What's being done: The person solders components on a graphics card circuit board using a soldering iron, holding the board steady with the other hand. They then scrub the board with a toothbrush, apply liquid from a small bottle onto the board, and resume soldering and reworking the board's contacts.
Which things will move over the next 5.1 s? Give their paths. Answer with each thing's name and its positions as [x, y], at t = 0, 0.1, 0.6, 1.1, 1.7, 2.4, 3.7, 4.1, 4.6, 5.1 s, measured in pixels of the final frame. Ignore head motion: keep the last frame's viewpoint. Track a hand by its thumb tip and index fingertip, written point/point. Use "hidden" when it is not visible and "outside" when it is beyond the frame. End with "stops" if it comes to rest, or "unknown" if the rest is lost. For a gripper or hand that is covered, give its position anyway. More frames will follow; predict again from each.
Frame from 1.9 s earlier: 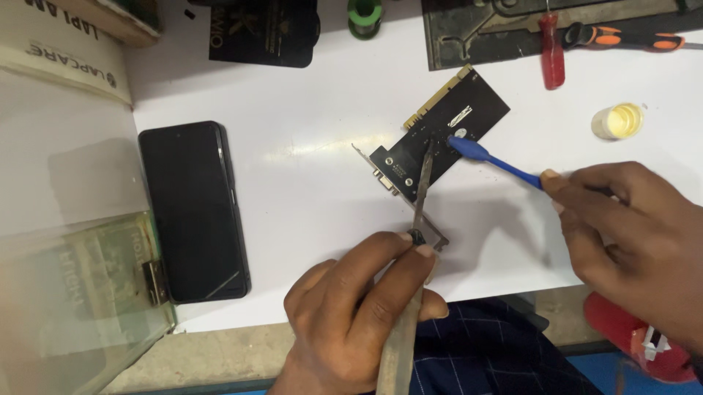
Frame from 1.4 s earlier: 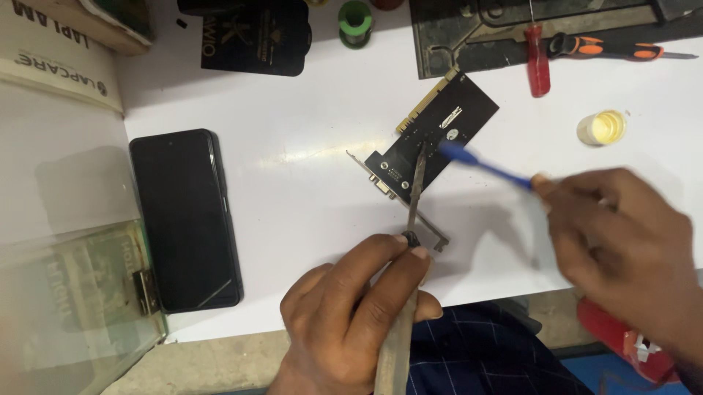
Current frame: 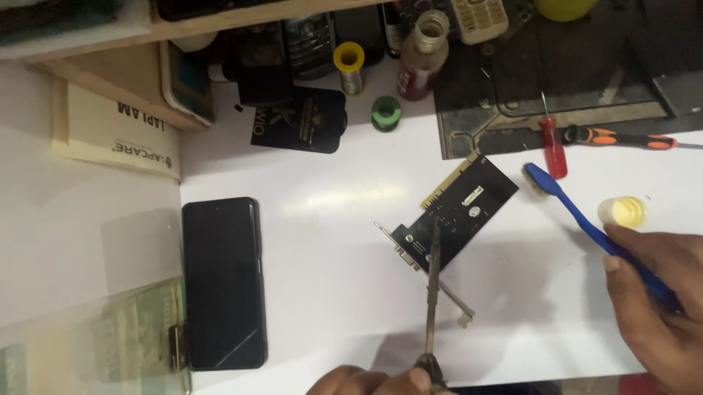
soldering iron: [428, 364] [427, 367] [425, 348] [426, 339] [426, 338] [425, 336] [421, 334] [421, 335] [395, 342] [388, 342]
blue toothbrush: [602, 238] [596, 243] [569, 220] [538, 229] [534, 227] [538, 200] [549, 228] [536, 260] [528, 265] [545, 246]
left hand: [434, 381]/[418, 387] [433, 382]/[418, 388] [439, 374]/[439, 371] [442, 375]/[433, 365] [434, 372]/[433, 362] [466, 393]/[436, 357] outside/[434, 355] outside/[433, 355] [436, 393]/[412, 368] outside/[406, 370]
right hand: [613, 268]/[618, 233] [606, 270]/[611, 241] [588, 275]/[572, 235] [567, 273]/[545, 222] [564, 268]/[541, 217] [560, 251]/[539, 209] [572, 275]/[556, 232] [569, 306]/[550, 269] [559, 312]/[539, 271] [568, 300]/[551, 256]

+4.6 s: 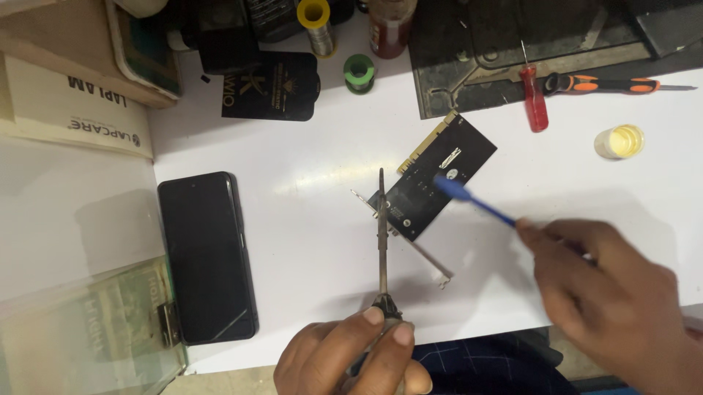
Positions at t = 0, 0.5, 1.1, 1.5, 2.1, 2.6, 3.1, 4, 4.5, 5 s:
soldering iron: [384, 305] [377, 305] [380, 304] [379, 300] [377, 302] [382, 298] [385, 296] [389, 290] [389, 290] [397, 291]
blue toothbrush: [515, 224] [532, 204] [523, 213] [520, 187] [477, 201] [473, 195] [494, 179] [551, 143] [489, 239] [516, 225]
black graphics card circuit board: [433, 178] [433, 178] [433, 178] [433, 178] [462, 143] [463, 144] [462, 144] [458, 149] [449, 164] [450, 165]
left hand: [426, 349]/[402, 328] [423, 355]/[396, 331] [429, 357]/[401, 330] [432, 343]/[401, 327] [425, 341]/[402, 332] [431, 340]/[407, 328] [433, 339]/[412, 325] [432, 332]/[412, 314] [436, 333]/[413, 313] [444, 331]/[422, 317]
right hand: [545, 267]/[526, 229] [555, 255]/[538, 214] [548, 261]/[532, 225] [539, 233]/[523, 197] [506, 240]/[485, 204] [505, 235]/[483, 193] [518, 223]/[498, 183] [569, 177]/[557, 143] [513, 269]/[497, 235] [546, 262]/[530, 227]

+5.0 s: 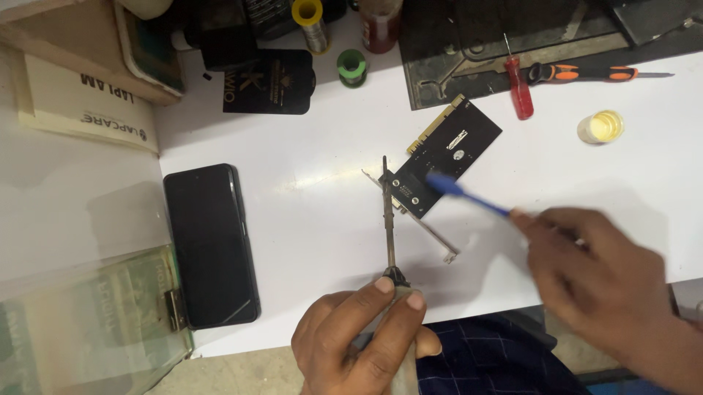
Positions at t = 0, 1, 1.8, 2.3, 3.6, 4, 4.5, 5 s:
blue toothbrush: [510, 214] [522, 168] [467, 200] [540, 124] [549, 167] [493, 200] [514, 168] [504, 160]
black graphics card circuit board: [442, 157] [442, 157] [442, 157] [442, 157] [455, 143] stops
left hand: [440, 315]/[417, 300] [438, 319]/[412, 304] [431, 323]/[408, 313] [433, 322]/[412, 310] [438, 322]/[417, 308] stops
right hand: [539, 250]/[523, 216] [543, 210]/[524, 170] [501, 238]/[476, 201] [560, 157]/[546, 125] [562, 212]/[551, 173] [524, 240]/[501, 202] [538, 207]/[518, 169] [529, 203]/[509, 160]

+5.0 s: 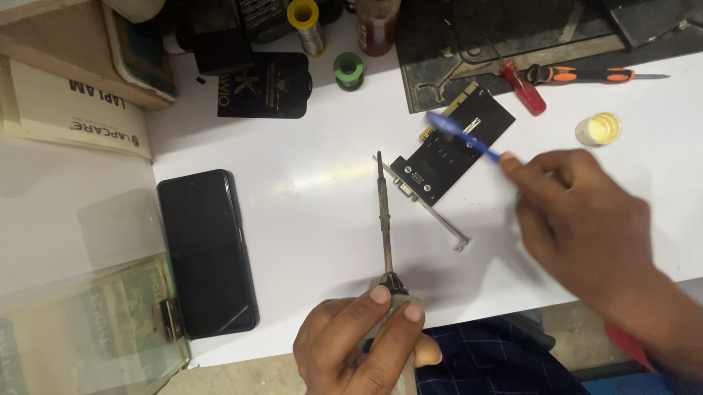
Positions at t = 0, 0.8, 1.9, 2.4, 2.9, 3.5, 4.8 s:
blue toothbrush: [501, 161] [545, 123] [495, 230] [553, 169] [489, 213] [504, 173] [696, 100]
red-handled screwdriver: [520, 83] [520, 83] [520, 83] [520, 83] [520, 83] [533, 86] [533, 86]
left hand: [439, 326]/[419, 312] [443, 324]/[420, 309] [440, 330]/[419, 310] [438, 325]/[418, 308] [436, 326]/[416, 308] [434, 323]/[416, 307] [437, 312]/[432, 299]
right hand: [526, 204]/[506, 161] [561, 156]/[550, 127] [522, 269]/[505, 234] [569, 210]/[559, 173] [517, 252]/[494, 214] [528, 216]/[508, 173] [680, 139]/[696, 106]

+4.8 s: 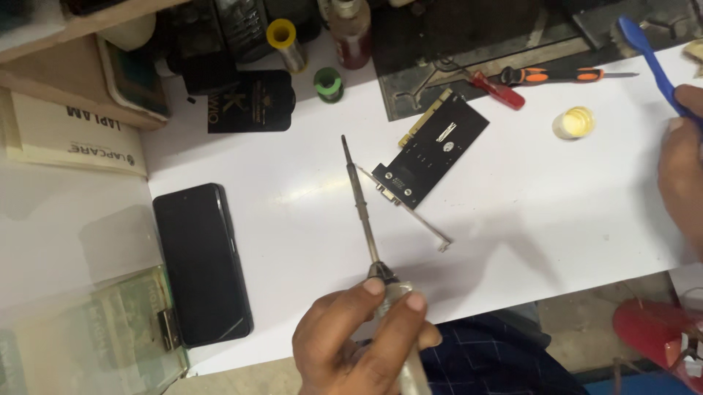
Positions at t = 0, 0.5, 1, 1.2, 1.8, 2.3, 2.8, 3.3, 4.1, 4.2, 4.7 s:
soldering iron: [380, 272] [463, 202] [530, 219] [536, 221] [528, 226] [427, 227] [361, 276] [360, 287] [386, 287] stops
blue toothbrush: [670, 94] [675, 111] stops
red-handled screwdriver: [493, 88] [493, 88] [493, 88] [493, 88] [493, 88] [493, 88] [493, 88] [493, 88] [493, 88] [475, 90] [487, 82]
small bottle of reddish liquid: [350, 31] [350, 31] [350, 31] [350, 31] [350, 31] [350, 31] [350, 31] [359, 82] stops
orange and black screwdriver: [561, 76] [561, 76] [561, 76] [561, 76] [561, 76] [561, 76] [561, 76] [561, 76] [561, 76] [561, 76] [532, 48]
left hand: [428, 312]/[420, 299] [535, 236]/[544, 203] [580, 258]/[615, 235] [575, 256]/[597, 233] [568, 273]/[597, 248] [463, 267]/[459, 260] [395, 303]/[373, 311] [399, 308]/[372, 330] [426, 320]/[409, 328] [430, 322]/[410, 327] [426, 327]/[410, 331]
right hand: [662, 132]/[675, 99] [525, 378]/[496, 325] [589, 288]/[620, 255] [590, 290]/[613, 253] [540, 290]/[560, 264] [541, 346]/[522, 297] [377, 59]/outside [374, 118]/[374, 55] [512, 107]/[530, 83] [510, 111]/[527, 85] [508, 99]/[525, 79]

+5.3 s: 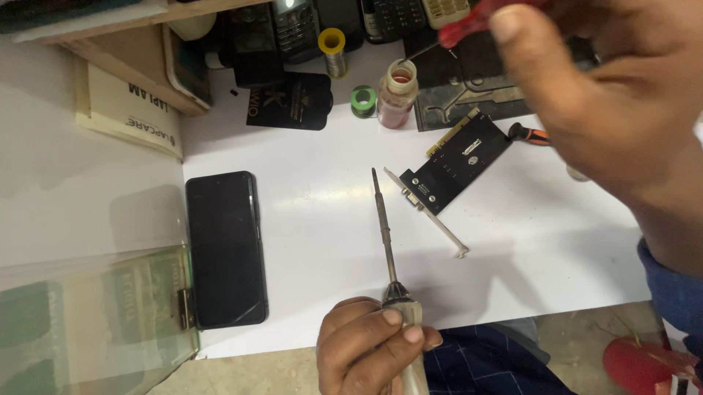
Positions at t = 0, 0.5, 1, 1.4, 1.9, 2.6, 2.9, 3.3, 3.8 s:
soldering iron: [397, 293] [399, 291] [402, 290] [412, 294] stops
red-handled screwdriver: [467, 26] [409, 38] [530, 67] [508, 164] [501, 162] [511, 83] [426, 48] [389, 63] [399, 66]
left hand: [435, 329]/[417, 332] [446, 334]/[423, 332] [442, 328]/[426, 329] [460, 342]/[435, 334] [465, 340]/[441, 339] [466, 338]/[442, 339] [463, 338]/[438, 335] [460, 339]/[437, 333] [465, 334]/[442, 334]
right hand: [516, 30]/[511, 23] [437, 42]/[428, 27] [602, 74]/[574, 61] [554, 173]/[565, 148] [537, 162]/[553, 138] [589, 85]/[586, 62] [484, 24]/[476, 27] [435, 42]/[432, 40] [441, 45]/[433, 44]

